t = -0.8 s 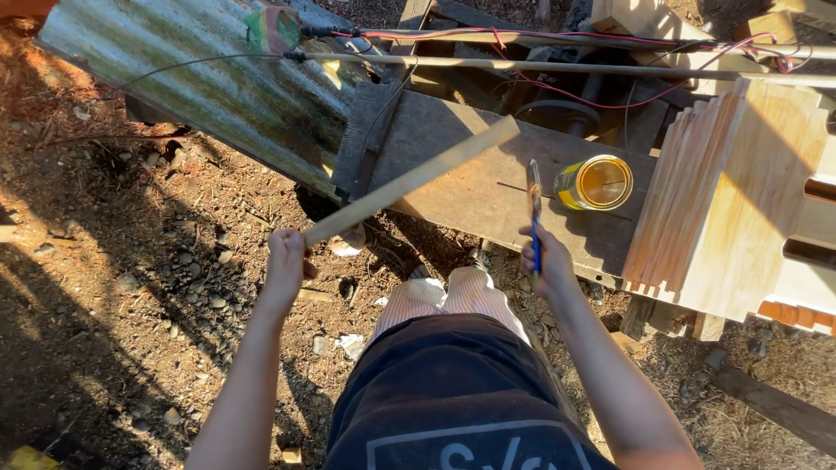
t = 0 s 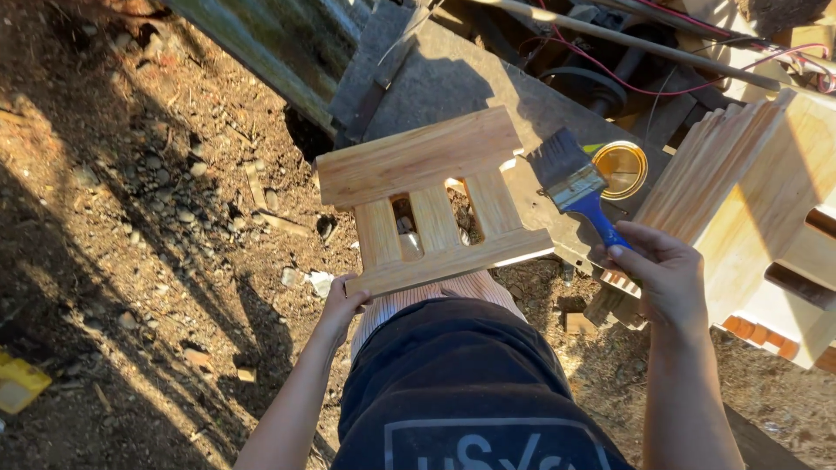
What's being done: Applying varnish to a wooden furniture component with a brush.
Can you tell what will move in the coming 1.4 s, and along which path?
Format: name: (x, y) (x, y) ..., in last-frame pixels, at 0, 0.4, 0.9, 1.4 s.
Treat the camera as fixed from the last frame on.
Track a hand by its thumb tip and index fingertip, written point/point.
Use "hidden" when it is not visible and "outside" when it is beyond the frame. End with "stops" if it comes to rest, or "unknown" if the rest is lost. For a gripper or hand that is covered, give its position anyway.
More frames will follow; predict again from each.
slotted wooden furniture panel: (428, 202) (434, 203) (413, 198) (408, 196)
blue-handled paintbrush: (579, 192) (645, 169) (669, 162) (582, 176)
left hand: (365, 290)/(356, 277) (378, 287)/(367, 286) (345, 279)/(340, 277) (328, 273)/(331, 277)
right hand: (619, 249)/(622, 224) (685, 225)/(688, 215) (728, 214)/(735, 205) (632, 166)/(631, 162)

